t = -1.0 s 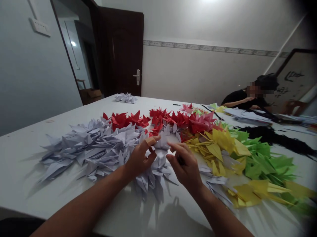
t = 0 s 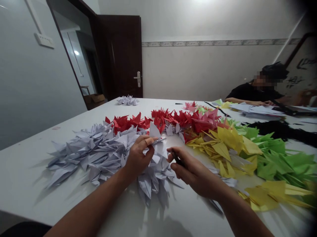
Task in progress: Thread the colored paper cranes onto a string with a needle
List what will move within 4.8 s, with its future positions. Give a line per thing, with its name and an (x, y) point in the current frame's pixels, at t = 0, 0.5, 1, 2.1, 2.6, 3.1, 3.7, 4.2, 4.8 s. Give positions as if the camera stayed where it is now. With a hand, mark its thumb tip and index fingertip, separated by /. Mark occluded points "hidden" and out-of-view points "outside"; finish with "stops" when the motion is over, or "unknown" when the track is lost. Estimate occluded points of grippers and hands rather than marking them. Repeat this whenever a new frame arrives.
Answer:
black-handled needle tool: (177, 159) (174, 159) (172, 158) (170, 157) (179, 153) (178, 139) (175, 131) (174, 159) (173, 151)
white paper crane: (156, 137) (158, 137) (168, 148) (168, 150) (153, 144) hidden hidden hidden hidden
white paper crane: hidden hidden hidden hidden hidden hidden (170, 129) (162, 138) (160, 140)
left hand: (151, 146)/(158, 139) (156, 149)/(161, 141) (159, 153)/(165, 153) (159, 154)/(165, 153) (144, 142)/(148, 133) (143, 142)/(150, 141) (143, 145)/(150, 140) (159, 149)/(159, 139) (152, 146)/(157, 147)
right hand: (172, 164)/(165, 152) (174, 156)/(165, 156) (170, 154)/(174, 166) (169, 155)/(172, 166) (170, 153)/(169, 154) (176, 141)/(176, 140) (176, 131)/(174, 129) (174, 155)/(161, 149) (167, 154)/(166, 154)

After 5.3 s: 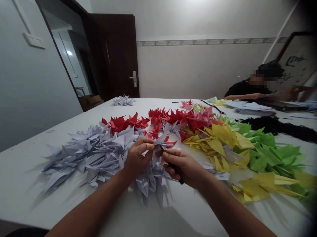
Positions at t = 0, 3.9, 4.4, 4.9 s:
black-handled needle tool: (174, 169) (183, 139) (179, 140) (190, 137)
red paper crane: hidden (162, 133) (161, 135) (167, 129)
right hand: (162, 153)/(160, 157) (177, 136)/(173, 133) (175, 138)/(172, 136) (183, 132)/(181, 131)

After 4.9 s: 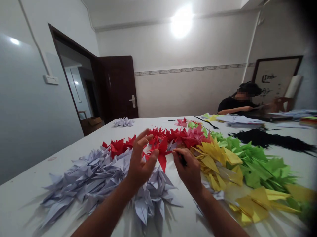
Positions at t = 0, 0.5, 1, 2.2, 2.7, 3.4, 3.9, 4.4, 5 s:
black-handled needle tool: (181, 158) (173, 161) (159, 171) (160, 163) (178, 156) (166, 145) (171, 159) (173, 163) (162, 173)
red paper crane: (161, 152) (154, 152) (157, 155) (154, 151) (146, 153) (152, 154) stops
white paper crane: hidden hidden hidden hidden hidden (163, 149) (156, 154) (151, 165) (155, 165)
left hand: (154, 155)/(147, 141) (150, 161)/(150, 153) (152, 164)/(156, 158) (150, 156)/(150, 155) (139, 155)/(138, 146) (134, 157)/(138, 152) (152, 168)/(148, 153) (149, 165)/(153, 152) (152, 167)/(157, 157)
right hand: (175, 154)/(173, 153) (164, 161)/(165, 160) (156, 162)/(159, 172) (159, 163)/(158, 172) (172, 155)/(173, 155) (164, 148)/(166, 148) (163, 157)/(165, 153) (166, 162)/(165, 155) (156, 172)/(155, 173)

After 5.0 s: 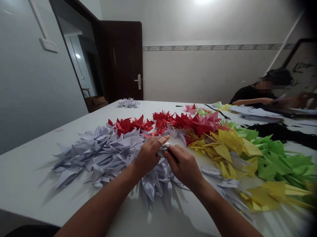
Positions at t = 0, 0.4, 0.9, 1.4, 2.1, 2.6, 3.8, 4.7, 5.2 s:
black-handled needle tool: (172, 155) (170, 153) (168, 149) (186, 138) (179, 135) (182, 144) (176, 152) (186, 169) (185, 168)
white paper crane: (165, 145) (165, 145) (157, 139) (152, 140) hidden hidden hidden hidden hidden
white paper crane: hidden hidden hidden hidden (171, 133) (171, 133) (165, 141) (173, 146) (172, 146)
left hand: (162, 147)/(169, 138) (161, 149)/(170, 139) (160, 137)/(164, 133) (155, 141)/(157, 133) (149, 142)/(156, 137) (159, 145)/(156, 130) (159, 144)/(164, 142) (167, 151)/(170, 155) (164, 149)/(168, 152)
right hand: (166, 153)/(164, 153) (167, 152)/(164, 153) (166, 151)/(160, 151) (183, 138)/(180, 139) (176, 137)/(176, 133) (173, 141)/(172, 136) (173, 156)/(168, 154) (173, 148)/(178, 157) (172, 149)/(178, 159)

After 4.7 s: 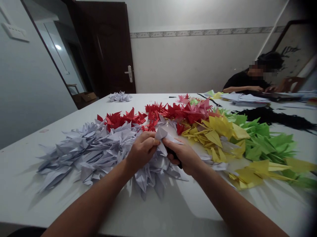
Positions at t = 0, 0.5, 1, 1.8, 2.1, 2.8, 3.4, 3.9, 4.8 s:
black-handled needle tool: (175, 158) (175, 157) (165, 138) (164, 139) (164, 139) (176, 130) (176, 131) (175, 135) (173, 145)
white paper crane: (162, 136) (162, 136) (154, 125) (158, 127) (158, 127) hidden hidden hidden hidden
red paper crane: hidden hidden hidden hidden hidden hidden hidden (147, 118) (152, 133)
left hand: (156, 142)/(159, 146) (153, 140)/(157, 143) (154, 131)/(151, 131) (158, 134)/(156, 133) (158, 134)/(156, 133) (138, 127)/(139, 128) (165, 165)/(167, 167) (165, 164)/(168, 164) (152, 136)/(149, 126)
right hand: (162, 139)/(168, 147) (161, 139)/(167, 149) (163, 139)/(159, 140) (162, 141)/(158, 144) (162, 142)/(158, 146) (173, 131)/(171, 132) (167, 130)/(168, 133) (147, 119)/(151, 121) (161, 144)/(163, 140)

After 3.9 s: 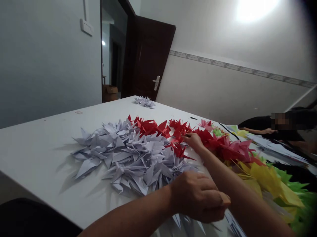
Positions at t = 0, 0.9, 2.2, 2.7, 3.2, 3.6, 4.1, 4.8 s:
black-handled needle tool: (219, 168) (228, 184) (227, 201) (228, 201) (227, 201) (225, 180) (216, 173) (215, 173)
red paper crane: (180, 135) (203, 160) (218, 170) (221, 172) (221, 173) (201, 150) (208, 157) (208, 156)
left hand: (227, 207)/(227, 208) (202, 163)/(201, 151) (205, 170)/(226, 163) (206, 170)/(232, 165) (209, 172)/(232, 167) (202, 151)/(195, 144) (209, 160)/(204, 152) (208, 160)/(203, 152)
right hand: (181, 135)/(184, 138) (215, 177)/(214, 173) (223, 174)/(213, 182) (220, 176)/(215, 185) (218, 175)/(215, 186) (227, 174)/(212, 169) (213, 175)/(204, 169) (213, 174)/(203, 171)

